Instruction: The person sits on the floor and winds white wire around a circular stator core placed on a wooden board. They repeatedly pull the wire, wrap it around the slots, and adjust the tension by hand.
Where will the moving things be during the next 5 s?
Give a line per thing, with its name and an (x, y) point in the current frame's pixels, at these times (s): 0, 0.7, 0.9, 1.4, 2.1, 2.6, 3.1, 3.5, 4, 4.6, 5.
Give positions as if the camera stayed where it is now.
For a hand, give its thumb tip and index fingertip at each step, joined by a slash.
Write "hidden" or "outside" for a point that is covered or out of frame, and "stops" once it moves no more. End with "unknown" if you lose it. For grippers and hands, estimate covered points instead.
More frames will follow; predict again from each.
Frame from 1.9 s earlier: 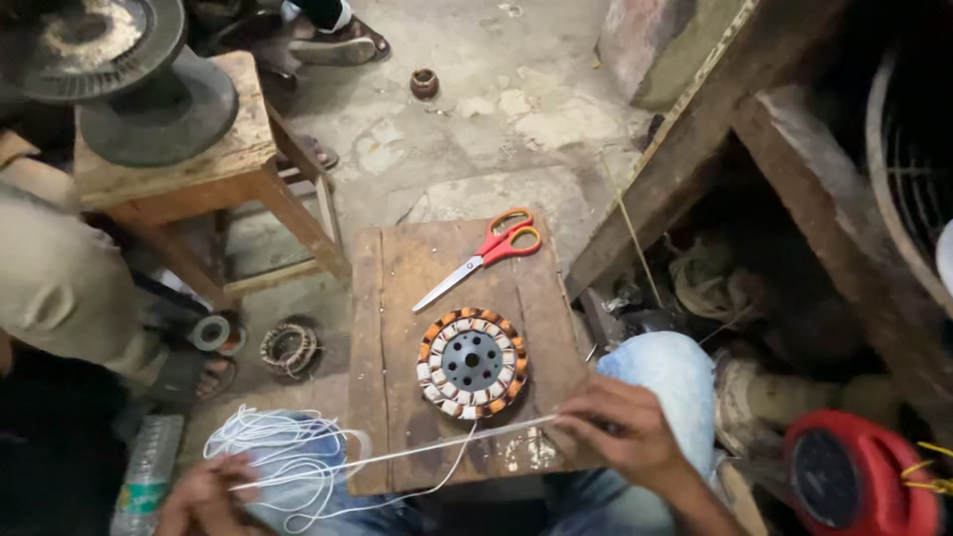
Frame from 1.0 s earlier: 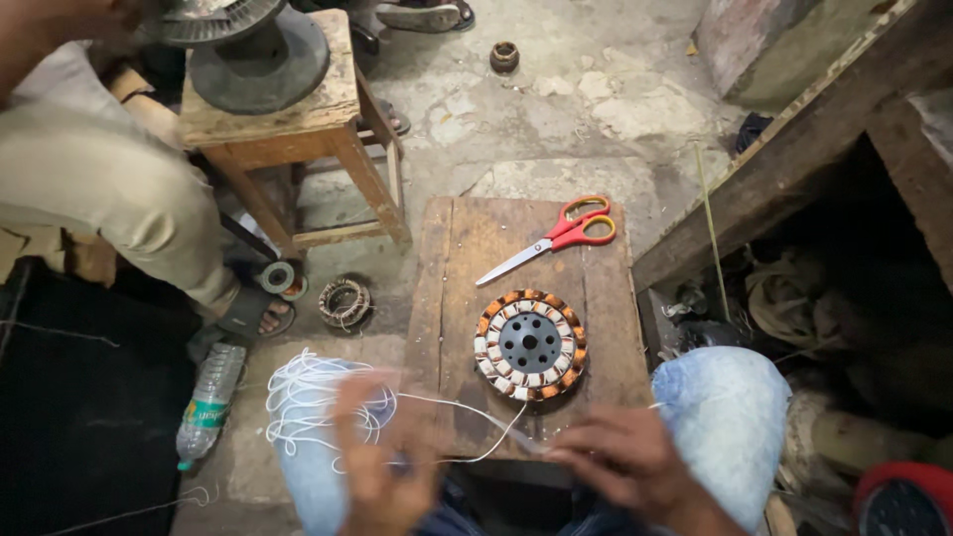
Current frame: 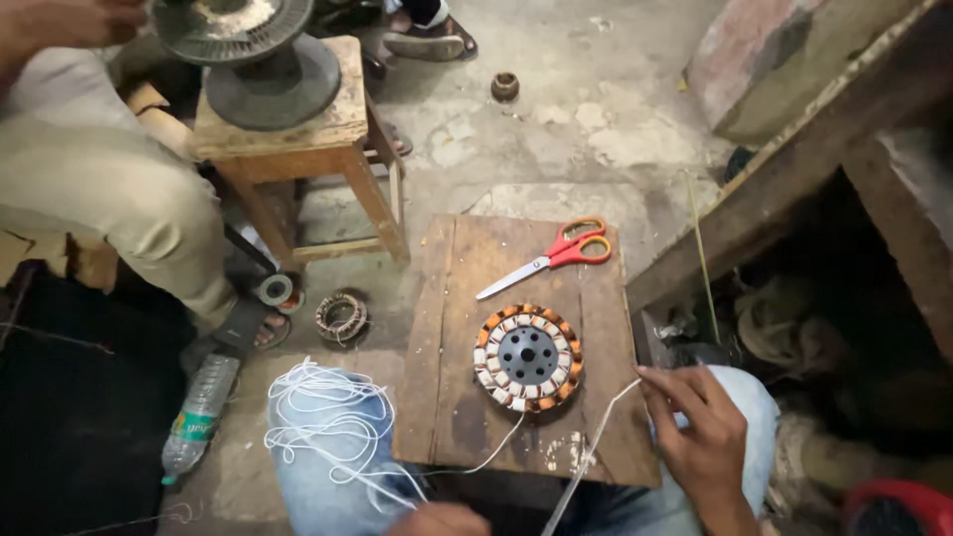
left hand: (449, 488)/(446, 489) (529, 458)/(526, 441) (514, 449)/(508, 439) (520, 450)/(512, 444) (552, 515)/(546, 495) (534, 469)/(507, 467) (511, 431)/(498, 425) (519, 443)/(509, 434) (515, 460)/(501, 452) (519, 454)/(505, 449) (514, 463)/(499, 459)
right hand: (645, 401)/(642, 380) (546, 477)/(544, 454) (552, 461)/(551, 436) (550, 451)/(552, 429) (576, 419)/(583, 409) (568, 412)/(575, 404) (560, 396)/(564, 386) (568, 403)/(575, 397) (575, 408)/(584, 402) (547, 432)/(558, 418) (574, 407)/(583, 400)

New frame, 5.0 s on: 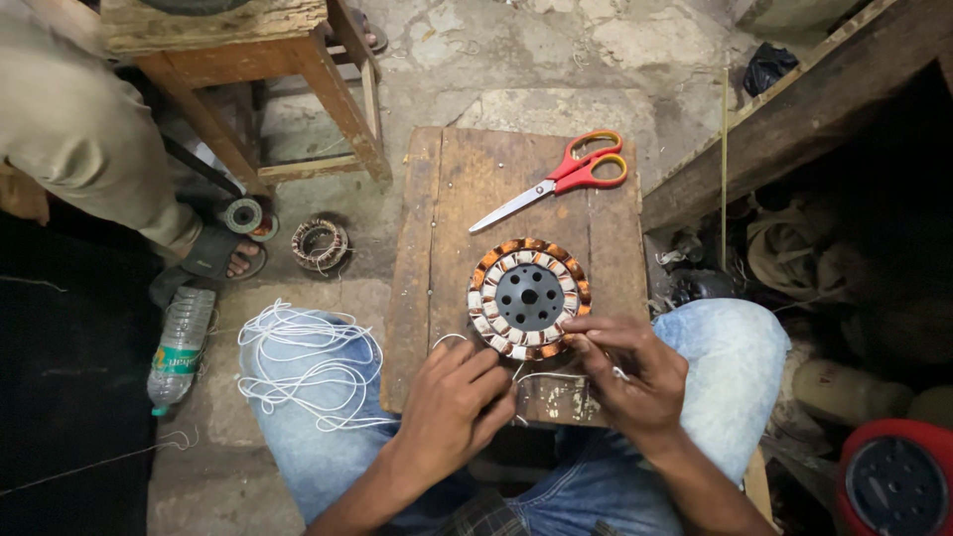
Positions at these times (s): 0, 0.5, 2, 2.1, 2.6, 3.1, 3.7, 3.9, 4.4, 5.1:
left hand: (515, 399)/(498, 395) (516, 396)/(498, 394) (523, 363)/(521, 348) (528, 376)/(526, 358) (518, 469)/(523, 463) (463, 391)/(493, 390) (509, 424)/(517, 436) (515, 421)/(522, 428) (528, 420)/(531, 423) (529, 424)/(533, 417)
right hand: (582, 341)/(593, 334) (575, 343)/(583, 335) (528, 425)/(535, 412) (506, 451)/(501, 439) (526, 438)/(519, 422) (521, 465)/(520, 446) (534, 376)/(544, 358) (519, 419)/(524, 399) (529, 380)/(540, 358) (525, 392)/(527, 368)

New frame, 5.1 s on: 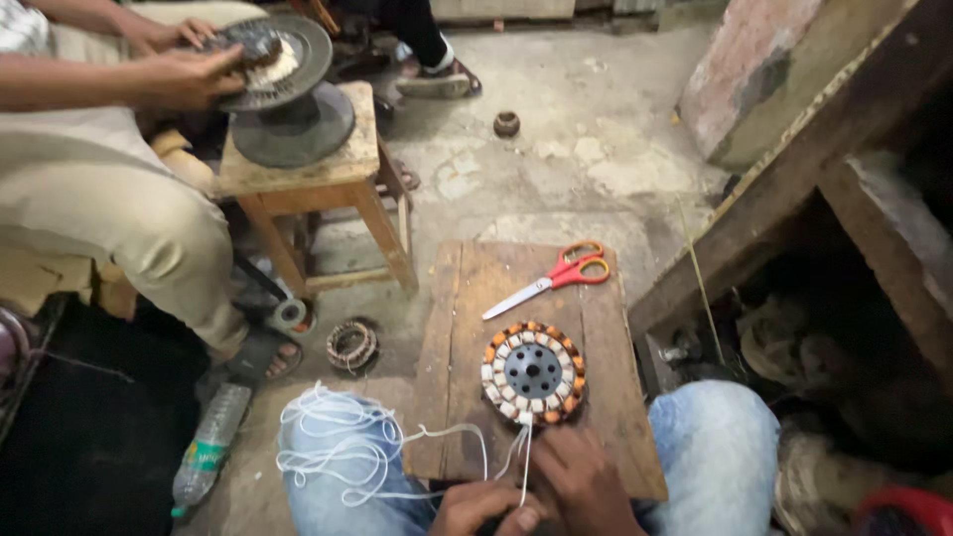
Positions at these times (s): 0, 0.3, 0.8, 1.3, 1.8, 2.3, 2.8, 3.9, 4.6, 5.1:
left hand: (526, 506)/(530, 501) (519, 504)/(522, 500) (529, 525)/(534, 513) (515, 523)/(524, 524) (524, 495)/(527, 484) (517, 484)/(513, 475) (522, 487)/(518, 481) (523, 497)/(520, 490) (531, 509)/(526, 501) (522, 509)/(520, 501)
right hand: (523, 478)/(524, 453) outside/(540, 511) outside (528, 478)/(524, 455) outside (522, 501)/(526, 480) (540, 475)/(552, 454) outside (542, 531)/(548, 507) outside

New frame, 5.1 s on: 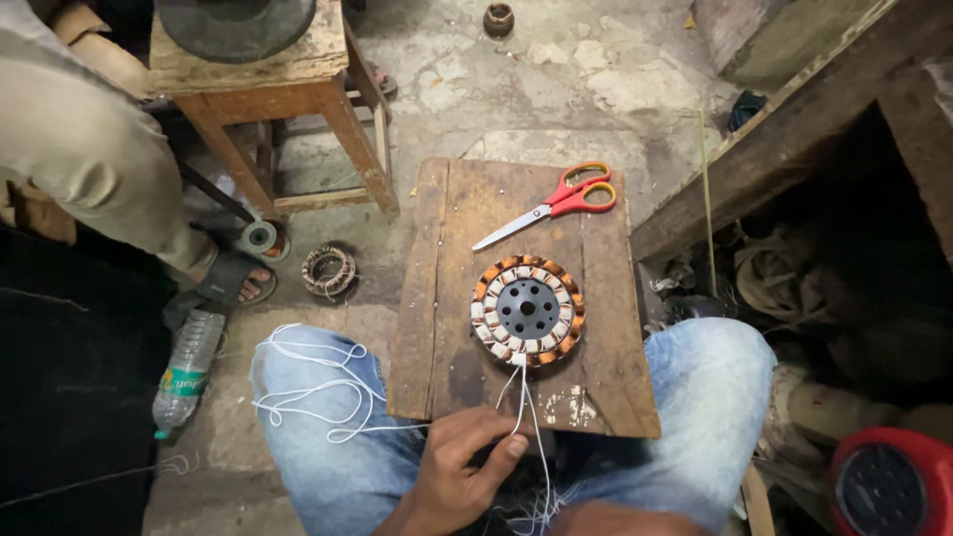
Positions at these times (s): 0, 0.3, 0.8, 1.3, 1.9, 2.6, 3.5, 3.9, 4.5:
white wire: (343, 387) (345, 386) (388, 396) (422, 413) (423, 416) (420, 432) (516, 446) (522, 457) (528, 479)
left hand: (520, 439)/(519, 431) (515, 439)/(515, 433) (519, 436)/(517, 425) (527, 446)/(524, 437) (526, 435)/(514, 426) (523, 449)/(514, 437) (529, 453)/(524, 443) (526, 450)/(523, 441) (526, 455)/(525, 449)
right hand: outside/(567, 532) (554, 417)/(567, 406) (551, 510)/(549, 491) (534, 506)/(530, 500) (544, 499)/(549, 489) (526, 488)/(528, 468) (539, 430)/(555, 413) (525, 493)/(531, 473) (554, 501)/(547, 481)

